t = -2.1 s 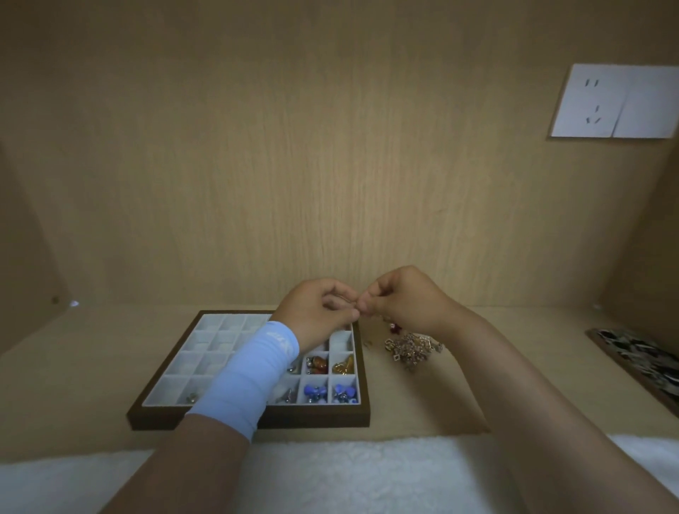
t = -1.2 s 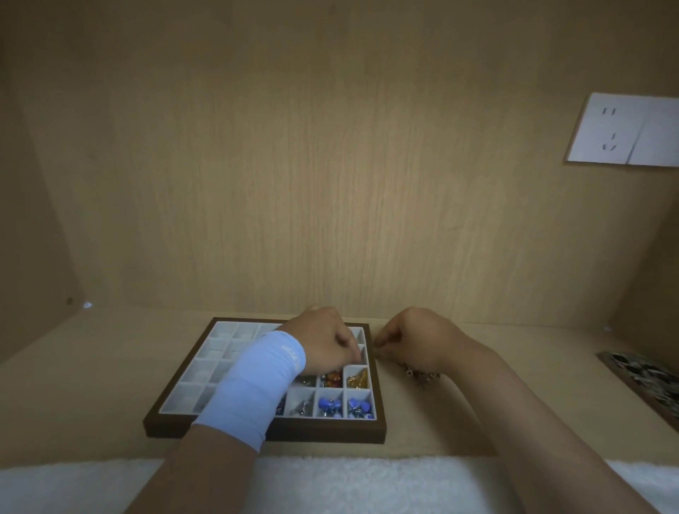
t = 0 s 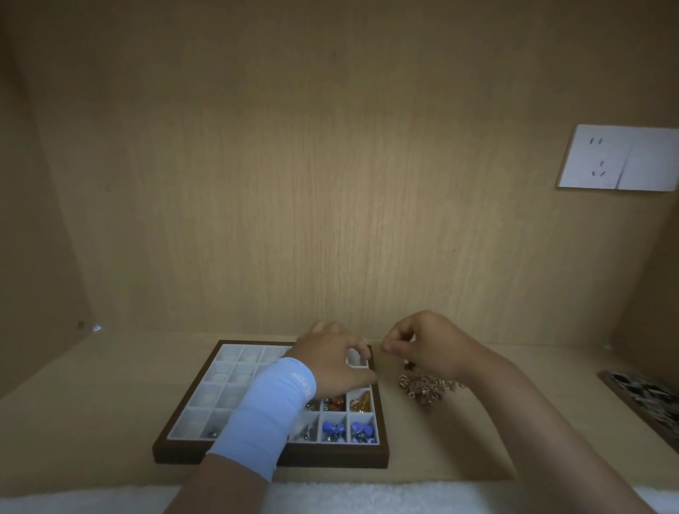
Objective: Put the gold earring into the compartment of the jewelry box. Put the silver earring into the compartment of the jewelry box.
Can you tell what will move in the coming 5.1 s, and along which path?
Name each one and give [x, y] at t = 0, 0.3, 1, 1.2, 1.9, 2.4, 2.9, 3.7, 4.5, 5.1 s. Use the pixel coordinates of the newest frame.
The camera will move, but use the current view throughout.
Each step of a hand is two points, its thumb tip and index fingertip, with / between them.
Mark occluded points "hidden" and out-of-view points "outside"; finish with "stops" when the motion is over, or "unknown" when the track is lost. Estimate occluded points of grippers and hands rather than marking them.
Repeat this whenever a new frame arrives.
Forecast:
small gold earring: hidden hidden [407, 393] [402, 365] [332, 313] [316, 326] [330, 367] hidden hidden hidden
silver earring with red stone: hidden hidden hidden hidden hidden hidden hidden hidden [399, 379] [394, 361]
left hand: [375, 374]/[373, 353] [391, 421]/[381, 353] [397, 380]/[396, 373] [401, 367]/[397, 357] [332, 317]/[333, 314] [318, 318]/[321, 323] [323, 353]/[327, 334] [381, 363]/[393, 362] [390, 381]/[399, 371] [390, 367]/[396, 355]
right hand: [382, 346]/[382, 356] [419, 396]/[412, 389] [409, 395]/[405, 395] [395, 366]/[398, 367] [334, 312]/[329, 311] [318, 329]/[320, 325] [336, 363]/[341, 371] [419, 349]/[416, 352] [401, 382]/[390, 382] [401, 353]/[399, 362]

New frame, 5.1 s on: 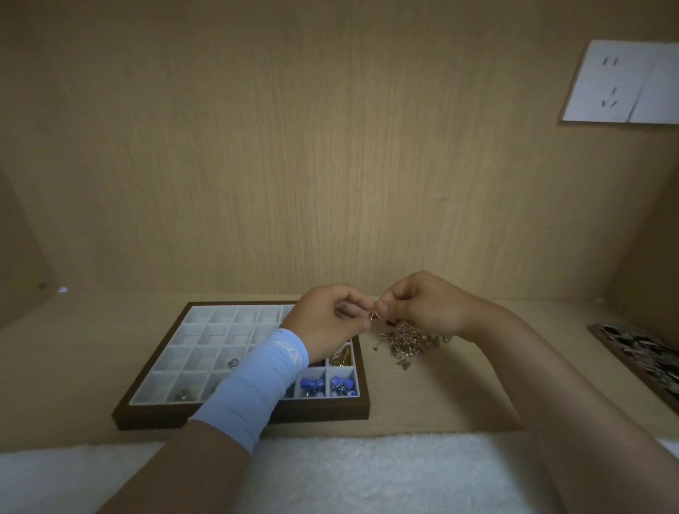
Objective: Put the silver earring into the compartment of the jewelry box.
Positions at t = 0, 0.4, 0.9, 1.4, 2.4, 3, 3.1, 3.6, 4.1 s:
silver earring with red stone: [373, 316] [357, 298] [252, 323] [220, 377] hidden hidden hidden hidden hidden
silver loop earring: hidden [376, 348] [376, 348] [376, 348] [376, 348] [376, 348] [376, 348] [373, 348] [363, 334]
left hand: [368, 322]/[375, 309] [353, 298]/[358, 296] [244, 322]/[251, 318] [203, 361]/[212, 355] [211, 392]/[219, 375] [247, 361]/[251, 342] [281, 356]/[288, 337] [365, 340]/[374, 336] [356, 326]/[366, 314]
right hand: [381, 308]/[378, 318] [358, 295]/[361, 306] [255, 312]/[252, 326] [210, 377]/[219, 381] [209, 383]/[224, 381] [317, 308]/[320, 319] [360, 303]/[364, 315] [378, 352]/[372, 351] [372, 311]/[369, 319]

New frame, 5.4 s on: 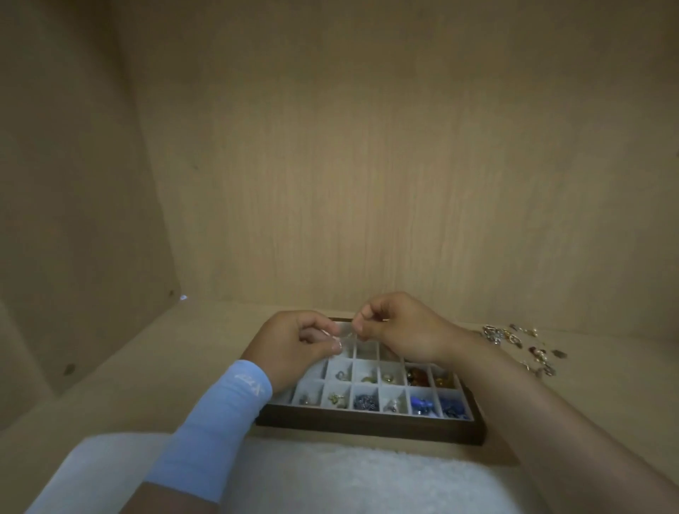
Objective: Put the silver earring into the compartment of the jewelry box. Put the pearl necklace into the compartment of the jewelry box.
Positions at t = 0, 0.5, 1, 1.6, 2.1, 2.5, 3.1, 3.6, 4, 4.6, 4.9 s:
silver loop earring: [338, 342] [337, 354] [338, 366] hidden hidden hidden [339, 374] stops
pearl necklace: [504, 374] [504, 374] [504, 374] [504, 374] [504, 374] [510, 377] [514, 340] [495, 318] [479, 303] [486, 317] [478, 308]
left hand: [341, 349]/[341, 338] [331, 354]/[337, 354] [337, 363]/[340, 341] [435, 353]/[444, 342] [483, 357]/[490, 365] [489, 363]/[495, 364] [507, 328]/[503, 312] [480, 271]/[491, 274] [440, 262]/[454, 269] [488, 302]/[497, 286] [474, 253]/[490, 274]
right hand: [355, 324]/[352, 331] [339, 351]/[341, 361] [338, 365]/[334, 370] [493, 329]/[476, 330] [512, 367]/[500, 361] [506, 369]/[498, 362] [504, 292]/[503, 303] [485, 331]/[472, 330] [500, 287]/[489, 297] [491, 257]/[481, 281] [483, 260]/[484, 270]

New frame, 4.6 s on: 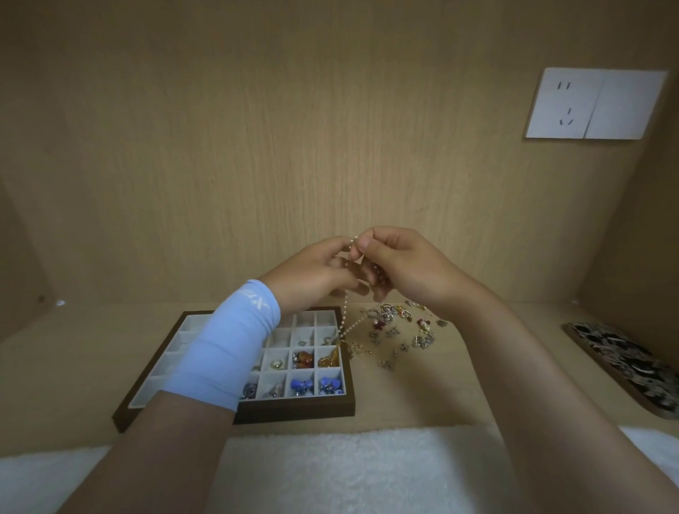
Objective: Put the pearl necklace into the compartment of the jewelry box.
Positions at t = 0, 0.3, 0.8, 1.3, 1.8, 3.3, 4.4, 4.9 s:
pearl necklace: [348, 296] [336, 287] [344, 245] [270, 297] [194, 315] [191, 327] [187, 355] [196, 366]
left hand: [361, 281]/[371, 266] [345, 234]/[355, 255] [317, 195]/[332, 208] [217, 275]/[231, 287] [177, 295]/[198, 270] [194, 361]/[186, 358] [182, 354]/[187, 350] [189, 357]/[194, 351]
right hand: [361, 238]/[352, 261] [350, 241]/[353, 251] [334, 287]/[332, 301] [317, 271]/[318, 289] [179, 246]/[170, 252] [184, 283]/[168, 281] [190, 332]/[172, 329] [192, 356]/[189, 358]

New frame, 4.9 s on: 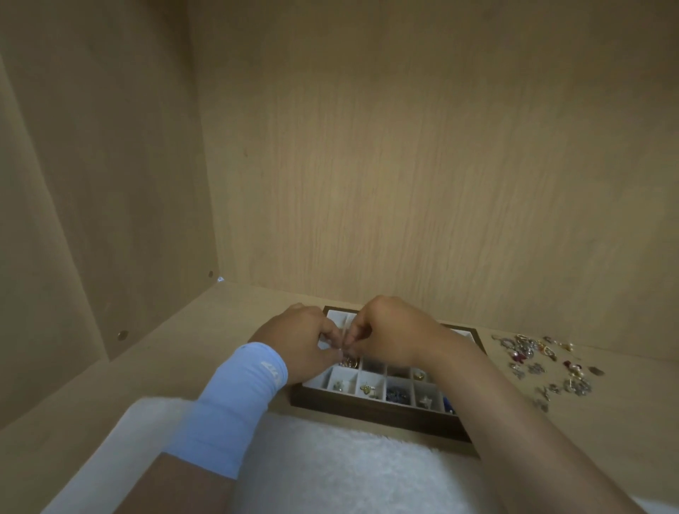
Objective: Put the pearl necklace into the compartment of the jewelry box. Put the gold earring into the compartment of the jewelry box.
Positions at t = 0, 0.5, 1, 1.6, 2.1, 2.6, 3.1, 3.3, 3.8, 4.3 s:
gold drop earring: hidden hidden hidden [560, 346] [571, 343] [552, 329] [487, 327] [452, 327] [372, 316] [317, 369]
left hand: [343, 350]/[344, 345] [361, 360]/[363, 338] [511, 348]/[518, 319] [534, 350]/[544, 335] [551, 342]/[567, 331] [547, 333]/[550, 321] [482, 321]/[479, 318] [440, 319]/[444, 322] [366, 307]/[371, 308] [308, 346]/[315, 339]
right hand: [346, 349]/[342, 351] [362, 341]/[354, 342] [580, 343]/[559, 340] [580, 360]/[553, 351] [575, 346]/[570, 338] [550, 332]/[542, 324] [486, 317]/[484, 313] [451, 323]/[443, 313] [375, 306]/[373, 306] [319, 356]/[319, 361]

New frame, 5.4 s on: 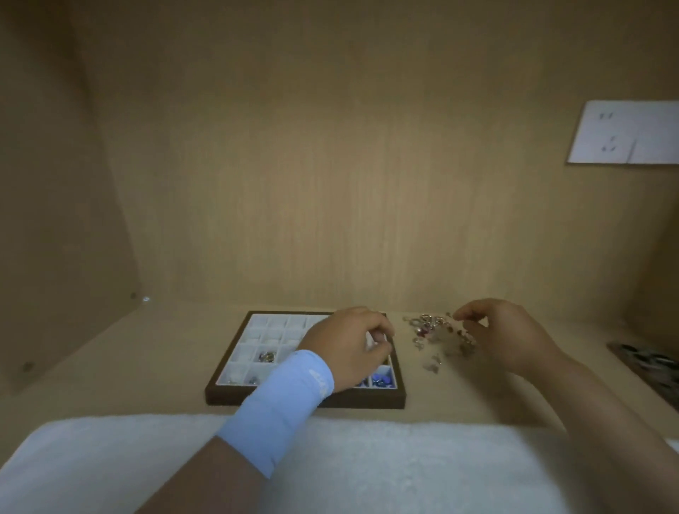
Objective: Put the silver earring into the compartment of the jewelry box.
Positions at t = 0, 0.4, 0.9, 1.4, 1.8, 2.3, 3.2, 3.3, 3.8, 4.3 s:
silver rhinestone earring: [467, 349] [467, 349] [469, 346] [464, 327] [455, 322] [392, 334] [242, 364] [238, 367] [238, 377] [239, 378]
left hand: [389, 341]/[394, 336] [456, 339]/[460, 330] [465, 339]/[466, 341] [461, 325]/[469, 320] [452, 317]/[451, 316] [391, 323]/[392, 322] [240, 369]/[239, 348] [233, 373]/[234, 354] [230, 370]/[235, 355] [236, 366]/[239, 370]
right hand: [468, 326]/[454, 325] [481, 338]/[468, 327] [472, 338]/[465, 336] [465, 326]/[462, 323] [456, 323]/[454, 317] [395, 325]/[395, 321] [247, 352]/[250, 359] [242, 354]/[243, 361] [237, 363]/[232, 363] [242, 361]/[265, 365]

